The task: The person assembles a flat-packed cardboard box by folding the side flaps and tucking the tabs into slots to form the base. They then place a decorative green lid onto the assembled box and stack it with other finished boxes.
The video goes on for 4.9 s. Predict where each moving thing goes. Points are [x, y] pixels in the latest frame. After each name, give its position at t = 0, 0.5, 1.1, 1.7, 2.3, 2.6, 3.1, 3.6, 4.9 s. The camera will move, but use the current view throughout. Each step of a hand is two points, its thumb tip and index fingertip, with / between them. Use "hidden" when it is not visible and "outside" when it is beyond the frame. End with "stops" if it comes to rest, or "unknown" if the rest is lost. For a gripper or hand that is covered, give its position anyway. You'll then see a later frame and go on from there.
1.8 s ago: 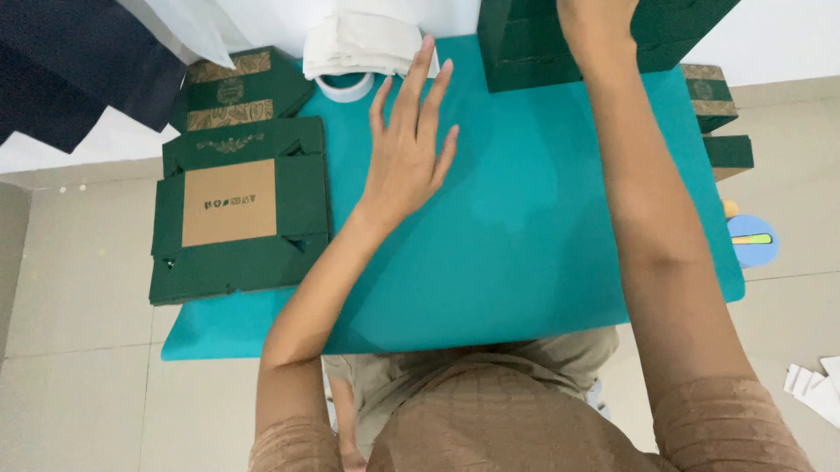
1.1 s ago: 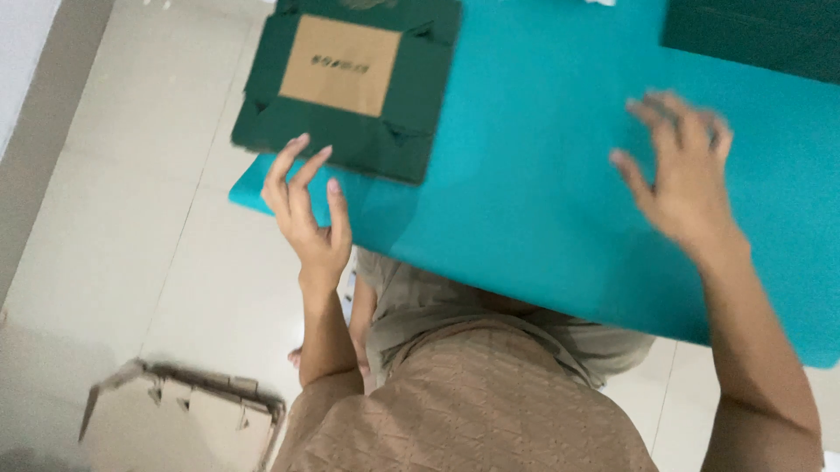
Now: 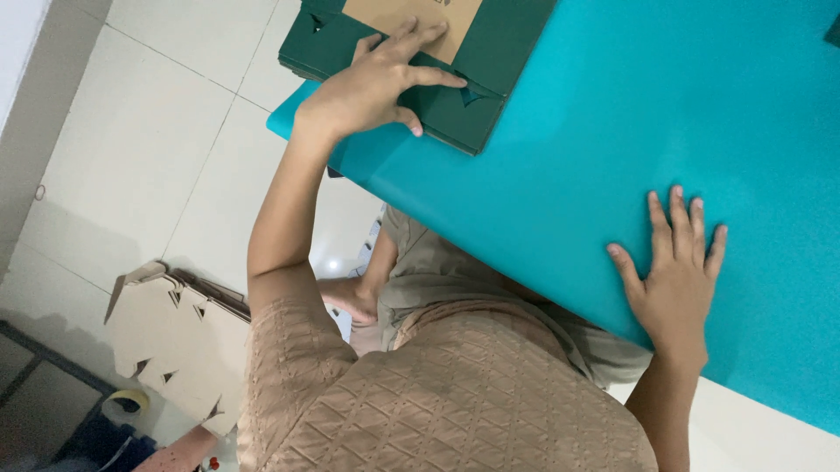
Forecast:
green and brown cardboard box blank: [415, 29] [414, 16] [416, 4] outside outside [633, 123] [634, 169] [627, 171] [620, 178]
left hand: [416, 121]/[458, 79] [416, 121]/[455, 64] [397, 67]/[425, 27] [349, 3]/outside [389, 70]/[362, 43] [527, 218]/[528, 198] [543, 288]/[535, 316] [534, 275]/[584, 222] [547, 221]/[553, 179]
right hand: [612, 247]/[653, 196] [612, 247]/[651, 196] [611, 246]/[651, 195] [611, 243]/[649, 193] [625, 241]/[659, 199] [695, 245]/[739, 199] [697, 240]/[739, 203] [587, 304]/[614, 242] [631, 259]/[641, 231]

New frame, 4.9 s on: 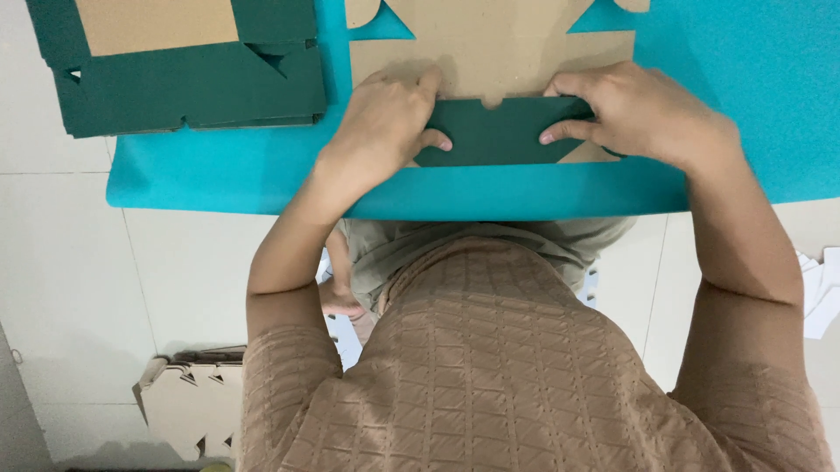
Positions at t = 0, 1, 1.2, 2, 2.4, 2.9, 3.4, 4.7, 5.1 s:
green and brown cardboard box blank: [491, 59] [487, 63] [491, 56] [490, 51] [503, 67] [520, 57] [520, 18] [529, 25] [532, 26]
left hand: [449, 144]/[427, 97] [459, 207]/[482, 138] [449, 210]/[462, 143] [462, 161]/[454, 94] [455, 227]/[458, 153] [428, 71]/[431, 80] [441, 6]/outside [436, 115]/outside [410, 114]/[400, 4]
right hand: [549, 142]/[548, 103] [511, 192]/[518, 130] [509, 206]/[508, 150] [506, 163]/[497, 116] [529, 225]/[520, 174] [621, 95]/[631, 91] [593, 21]/outside [489, 88]/outside [449, 102]/[436, 12]

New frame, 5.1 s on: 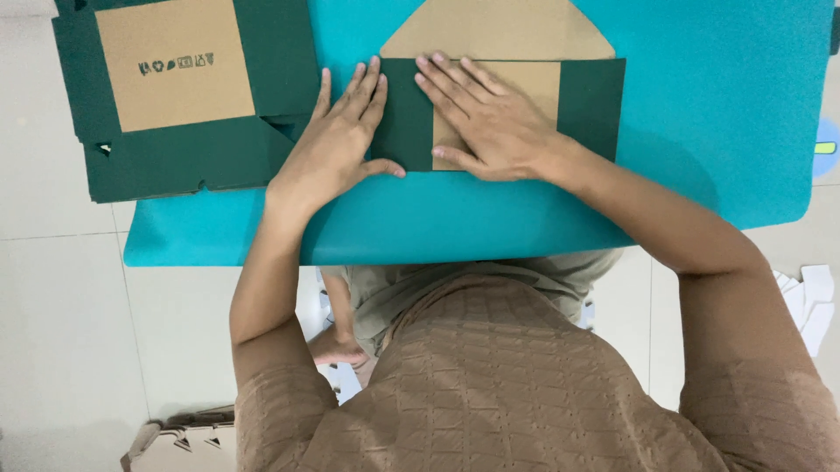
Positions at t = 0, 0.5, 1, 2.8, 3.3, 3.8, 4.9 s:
green and brown cardboard box blank: [496, 92] [496, 93] [493, 95] [479, 130] [473, 133] [469, 138] [466, 107]
left hand: [400, 166]/[387, 80] [405, 168]/[386, 81] [414, 102]/[433, 63] [499, 129]/[489, 70] [493, 129]/[480, 73] unknown
right hand: [432, 154]/[417, 85] [520, 118]/[495, 75] [526, 153]/[546, 103] [533, 119]/[544, 75] [523, 130]/[539, 88] [527, 155]/[533, 113] [552, 129]/[559, 103]

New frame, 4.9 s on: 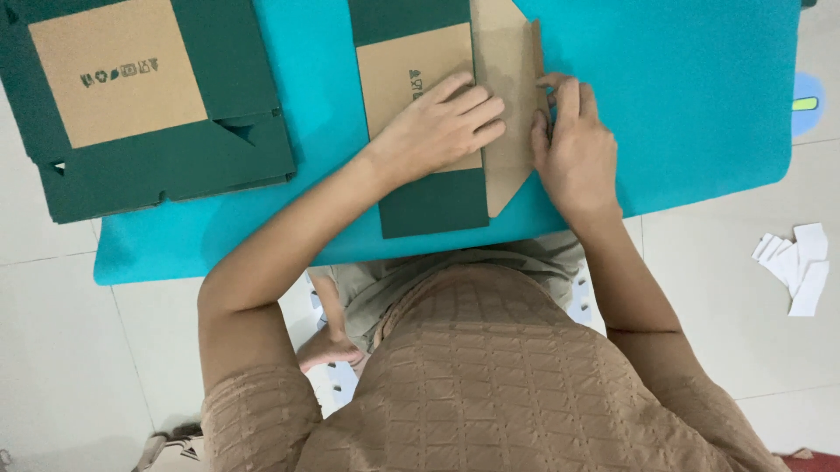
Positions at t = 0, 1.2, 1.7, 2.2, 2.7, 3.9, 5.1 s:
left hand: [487, 116]/[485, 121] [440, 180]/[412, 119] [412, 179]/[382, 117] [406, 173]/[374, 115] [409, 170]/[376, 114] [452, 220]/[455, 175] [460, 214]/[415, 146]
right hand: [539, 116]/[545, 87] [572, 165]/[569, 136] [561, 129]/[584, 121] [537, 186]/[564, 138] [510, 192]/[532, 143] [522, 185]/[500, 172] [505, 168]/[494, 142]

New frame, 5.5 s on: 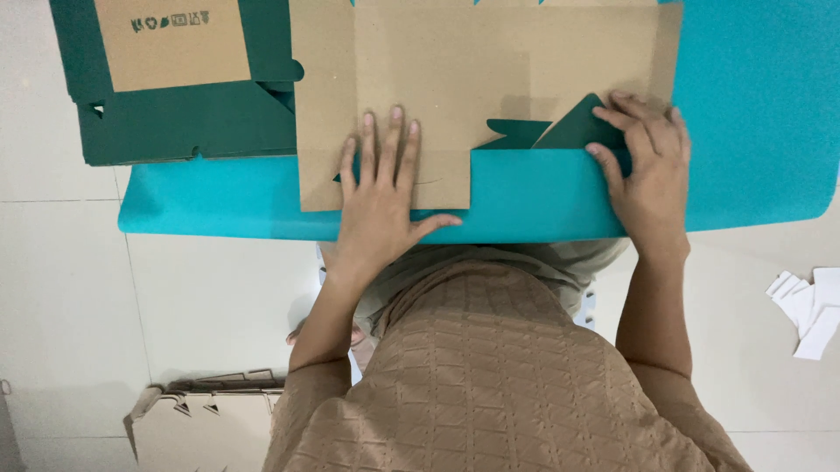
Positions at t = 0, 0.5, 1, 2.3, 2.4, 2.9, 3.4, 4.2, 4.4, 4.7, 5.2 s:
green and brown cardboard box blank: [486, 79] [507, 75] [537, 71] [533, 73] [533, 75] [534, 76] [533, 77] [538, 73] [540, 73] [554, 88] [532, 68]
left hand: [464, 218]/[415, 124] [459, 200]/[451, 156] [453, 126]/[424, 91] [516, 218]/[493, 150] [509, 218]/[484, 150] [433, 233]/[424, 156] [385, 155]/[369, 114] [451, 211]/[418, 147] [453, 206]/[417, 145] [452, 207]/[410, 157] [547, 235]/[557, 205]
right hand: [591, 141]/[598, 111] [641, 138]/[657, 131] [672, 157]/[696, 138] [539, 175]/[522, 154] [537, 175]/[521, 154] [539, 174]/[526, 156] [542, 174]/[527, 156] [544, 173]/[530, 155] [545, 173]/[533, 156] [566, 189]/[551, 168] [717, 127]/[746, 102]

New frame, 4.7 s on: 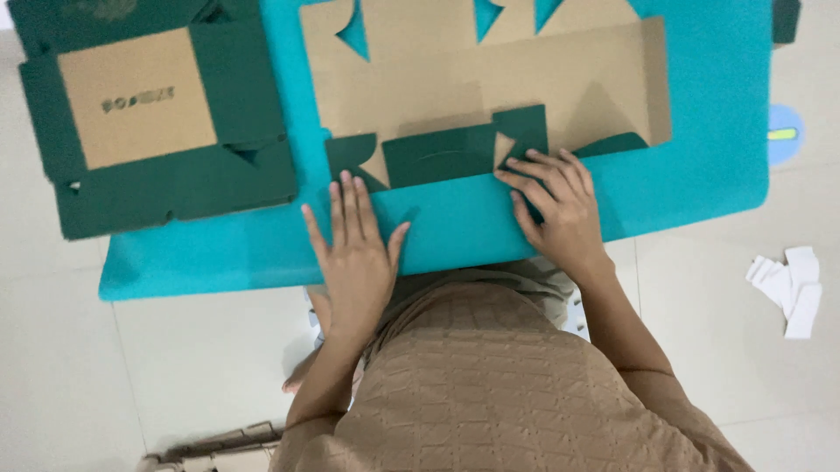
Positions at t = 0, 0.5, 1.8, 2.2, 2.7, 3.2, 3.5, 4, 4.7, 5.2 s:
green and brown cardboard box blank: [486, 98] [465, 81] [461, 87] [481, 135] [484, 124] [466, 115] [470, 111] [473, 115] stops
left hand: [410, 223]/[361, 181] [503, 237]/[506, 207] [450, 194]/[433, 205] [360, 187]/[355, 198] [295, 147]/[241, 81] [350, 220]/[343, 167] [355, 192]/[354, 183] [348, 171]/[329, 165] [415, 224]/[356, 177] [441, 218]/[398, 167]
right hand: [516, 190]/[497, 173] [641, 113]/[661, 87] [585, 146]/[616, 98] [522, 203]/[526, 184] [473, 192]/[453, 184] [459, 211]/[447, 180] [434, 196]/[430, 157] [403, 163]/[398, 143] [402, 163]/[402, 130] [404, 163]/[406, 136]

